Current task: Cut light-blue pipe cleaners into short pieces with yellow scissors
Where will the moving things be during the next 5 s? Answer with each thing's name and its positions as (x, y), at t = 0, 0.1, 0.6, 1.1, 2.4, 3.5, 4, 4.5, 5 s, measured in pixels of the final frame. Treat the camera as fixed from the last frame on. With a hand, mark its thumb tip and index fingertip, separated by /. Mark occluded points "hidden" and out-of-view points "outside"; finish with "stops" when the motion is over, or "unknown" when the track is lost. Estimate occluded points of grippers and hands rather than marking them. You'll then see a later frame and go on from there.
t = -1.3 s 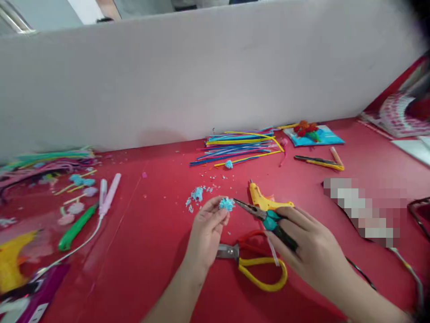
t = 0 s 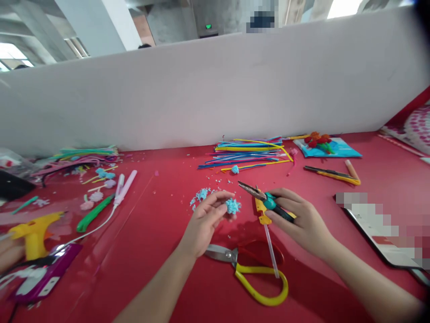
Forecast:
light-blue pipe cleaner flower with stem: (232, 206) (232, 210) (227, 213) stops
teal-handled needle-nose pliers: (269, 202) (268, 205) (263, 219) (265, 218) (265, 219) (260, 220) (262, 221) (262, 220) (262, 217)
left hand: (226, 207)/(232, 197) (225, 209)/(231, 202) (225, 218)/(224, 205) (226, 217)/(226, 207) (228, 218)/(227, 209) (223, 212)/(223, 209) stops
right hand: (270, 213)/(273, 216) (270, 217)/(271, 219) (267, 232)/(270, 234) (271, 231)/(278, 237) (271, 231)/(275, 233) (267, 230)/(269, 231) (267, 233)/(273, 238) (268, 231)/(272, 235) (269, 228)/(270, 227)

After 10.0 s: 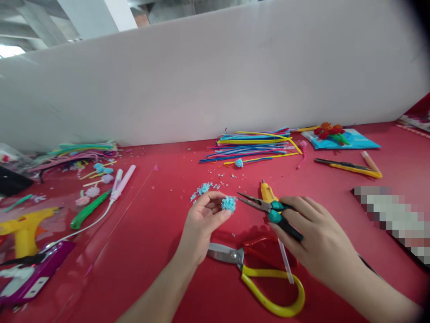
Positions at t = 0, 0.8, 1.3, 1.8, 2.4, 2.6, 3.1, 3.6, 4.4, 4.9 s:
teal-handled needle-nose pliers: (274, 212) (272, 216) (274, 215) (273, 216) (274, 215) (274, 216) (274, 216) (275, 217) (280, 205) (279, 200)
right hand: (277, 226)/(280, 226) (278, 229)/(281, 233) (279, 227)/(282, 230) (278, 228)/(282, 233) (280, 228)/(283, 232) (279, 229)/(282, 231) (279, 229)/(280, 232) (283, 230)/(284, 231) (282, 219)/(283, 219) (280, 213)/(281, 213)

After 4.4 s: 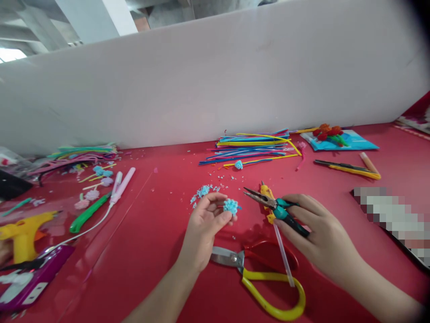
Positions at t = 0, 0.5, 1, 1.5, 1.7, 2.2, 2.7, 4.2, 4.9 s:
light-blue pipe cleaner flower with stem: (231, 206) (234, 211) (229, 205) (222, 200) (221, 200) (232, 211) (233, 216) (225, 208) (235, 214)
teal-handled needle-nose pliers: (279, 208) (279, 203) (281, 199) (276, 201) (266, 215) (264, 195) (245, 203) (245, 209) (247, 208)
left hand: (230, 213)/(225, 201) (233, 218)/(229, 202) (225, 207)/(227, 204) (222, 207)/(223, 203) (221, 206)/(222, 203) (228, 218)/(233, 209) (233, 221)/(235, 215) (225, 214)/(223, 199) (238, 224)/(231, 208)
right hand: (282, 222)/(283, 222) (280, 216)/(281, 216) (280, 209)/(280, 210) (278, 212)/(280, 213) (272, 223)/(271, 222) (264, 207)/(263, 207) (242, 215)/(243, 212) (246, 218)/(248, 219) (249, 229)/(242, 217)

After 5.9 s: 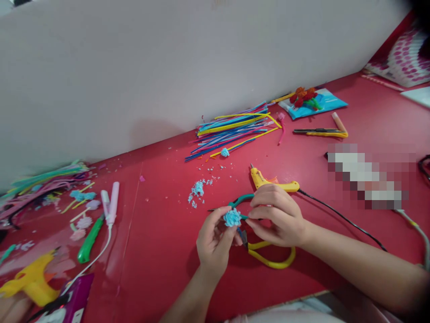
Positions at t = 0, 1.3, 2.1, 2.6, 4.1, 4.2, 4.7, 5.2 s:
light-blue pipe cleaner flower with stem: (232, 218) (233, 213) (233, 211) (232, 208) (221, 203) stops
yellow hot glue gun: (265, 183) (265, 183) (265, 183) (265, 183) (274, 190) (269, 198) (270, 201) (267, 208)
left hand: (234, 225)/(229, 211) (236, 220)/(229, 208) (236, 219)/(232, 208) (234, 214)/(234, 205) (222, 209)/(219, 202) stops
right hand: (252, 223)/(251, 219) (246, 223)/(240, 217) (245, 220)/(238, 216) (244, 217)/(235, 212) (266, 201)/(262, 200) (263, 213)/(258, 211) (259, 216)/(251, 205) (259, 219)/(248, 204)

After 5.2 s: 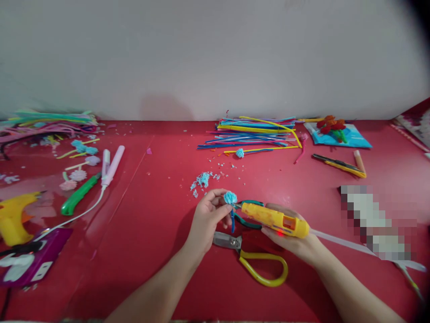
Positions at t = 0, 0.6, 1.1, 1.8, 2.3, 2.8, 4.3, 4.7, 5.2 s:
light-blue pipe cleaner flower with stem: (230, 198) (231, 198) (230, 199) (228, 197) (237, 204) (243, 209) stops
yellow hot glue gun: (277, 220) (277, 219) (276, 220) (280, 215) (277, 196) stops
left hand: (231, 205)/(228, 195) (232, 205)/(228, 196) (231, 206)/(228, 197) (228, 203)/(225, 195) (236, 210)/(235, 202) (243, 215)/(242, 208) stops
right hand: (266, 228)/(258, 210) (265, 228)/(255, 213) (262, 228)/(255, 215) (271, 217)/(276, 220) (270, 214)/(265, 206) (254, 218)/(249, 216) stops

